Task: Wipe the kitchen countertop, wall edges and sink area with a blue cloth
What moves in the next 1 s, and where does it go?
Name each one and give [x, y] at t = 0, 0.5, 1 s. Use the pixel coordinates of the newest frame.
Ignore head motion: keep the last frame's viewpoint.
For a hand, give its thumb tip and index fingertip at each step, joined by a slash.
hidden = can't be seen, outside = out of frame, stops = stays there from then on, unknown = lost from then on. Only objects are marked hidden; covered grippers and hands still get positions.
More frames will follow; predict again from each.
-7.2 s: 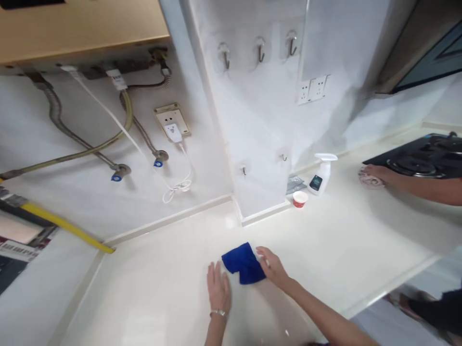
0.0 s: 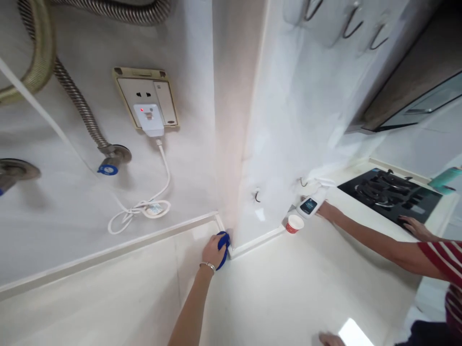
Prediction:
blue cloth: [223, 246] [242, 284] [287, 345]
left hand: [222, 243]/[224, 234] [240, 301]/[247, 283] outside

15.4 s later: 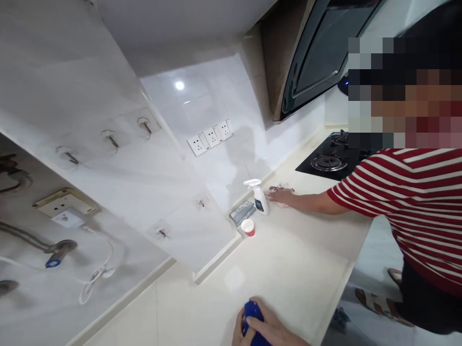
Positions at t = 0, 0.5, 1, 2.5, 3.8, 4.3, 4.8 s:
blue cloth: [253, 321] [257, 287] [258, 290] [210, 276] [236, 323] [238, 329] [238, 319]

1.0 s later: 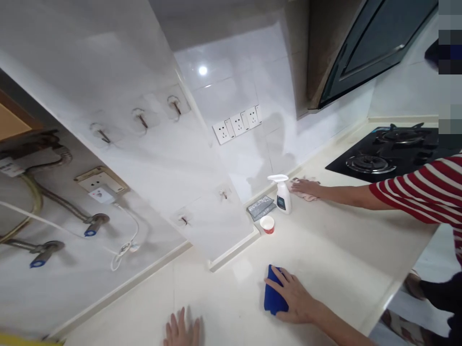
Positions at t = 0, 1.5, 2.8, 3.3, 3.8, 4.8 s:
blue cloth: [275, 290] [225, 265] [250, 317] [252, 324] [252, 315] [238, 259]
left hand: [192, 320]/[181, 311] [204, 308]/[190, 303] [241, 310]/[240, 297] [242, 313]/[241, 307] [237, 317]/[232, 300] [225, 259]/[224, 258]
right hand: [281, 317]/[265, 281] [225, 268]/[226, 258] [249, 313]/[249, 302] [264, 315]/[264, 318] [262, 298]/[263, 299] [251, 236]/[255, 233]

